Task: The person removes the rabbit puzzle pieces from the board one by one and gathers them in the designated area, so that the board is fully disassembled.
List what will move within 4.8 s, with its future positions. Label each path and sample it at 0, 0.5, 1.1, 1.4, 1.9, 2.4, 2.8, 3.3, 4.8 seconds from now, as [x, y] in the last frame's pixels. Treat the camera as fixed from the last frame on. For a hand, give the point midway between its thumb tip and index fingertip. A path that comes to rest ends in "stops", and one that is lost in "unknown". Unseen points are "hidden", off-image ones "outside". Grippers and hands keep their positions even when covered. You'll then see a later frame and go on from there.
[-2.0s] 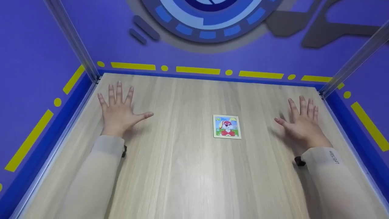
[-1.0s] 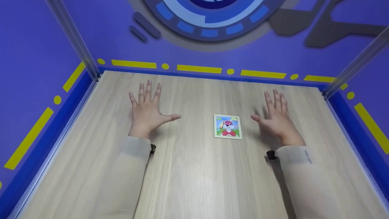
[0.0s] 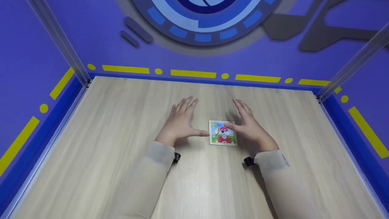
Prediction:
left hand: [206, 118] [214, 128] [213, 135] stops
right hand: [231, 113] [223, 122] [219, 130] [218, 131] [218, 130] [218, 132] [217, 131] stops

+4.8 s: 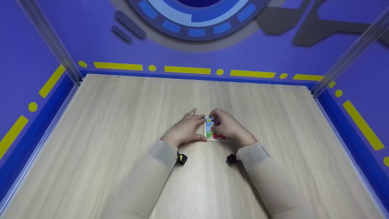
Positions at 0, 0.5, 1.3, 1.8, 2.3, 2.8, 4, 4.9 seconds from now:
blue and green corner puzzle piece: [210, 121] [210, 119] [237, 105] [247, 107] [249, 110] stops
right hand: [213, 125] [214, 121] [241, 107] [252, 108] [253, 110] [248, 106] [219, 122] [217, 127]

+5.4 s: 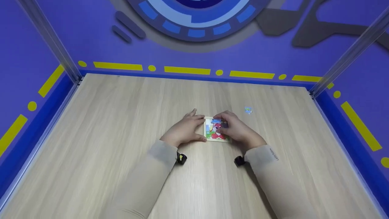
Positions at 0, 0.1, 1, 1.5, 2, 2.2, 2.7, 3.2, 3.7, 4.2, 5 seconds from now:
blue and red edge puzzle piece: [216, 122] [216, 122] [217, 122] [218, 123] [217, 121] [221, 118] [243, 112] [258, 110] [262, 111] stops
right hand: [217, 126] [217, 127] [218, 124] [218, 124] [218, 122] [222, 120] [244, 114] [259, 111] [263, 112] [260, 110] [228, 122]

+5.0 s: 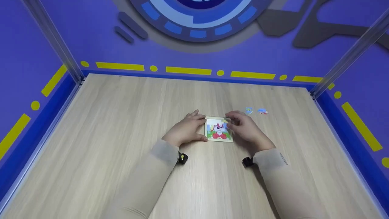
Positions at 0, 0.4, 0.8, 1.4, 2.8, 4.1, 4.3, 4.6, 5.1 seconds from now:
yellow and blue corner puzzle piece: [226, 122] [226, 122] [226, 122] [226, 123] [234, 111] [274, 111] stops
right hand: [229, 122] [226, 128] [226, 128] [228, 124] [237, 113] [278, 112] [278, 114] [279, 115] [279, 111]

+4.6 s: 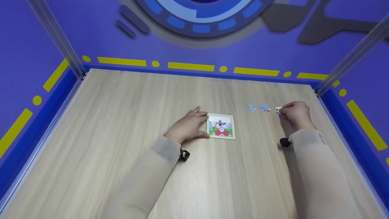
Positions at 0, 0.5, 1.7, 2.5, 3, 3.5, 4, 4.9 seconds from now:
blue puzzle piece with yellow rabbit ear: [213, 125] [213, 125] [213, 125] [213, 125] [214, 124] [214, 124] [214, 124] [223, 120]
right hand: [282, 113] [283, 108] [221, 120] [218, 128] [218, 127] [217, 128] [217, 128] [226, 124]

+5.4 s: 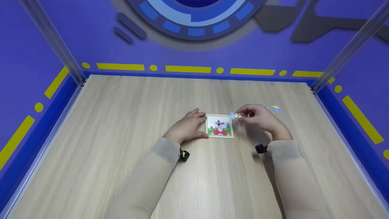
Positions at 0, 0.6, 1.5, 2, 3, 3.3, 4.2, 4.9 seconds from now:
blue puzzle piece with yellow rabbit ear: [236, 116] [249, 111] [252, 117] stops
right hand: [240, 119] [252, 115] [255, 119] [254, 113] [223, 125] [222, 127] stops

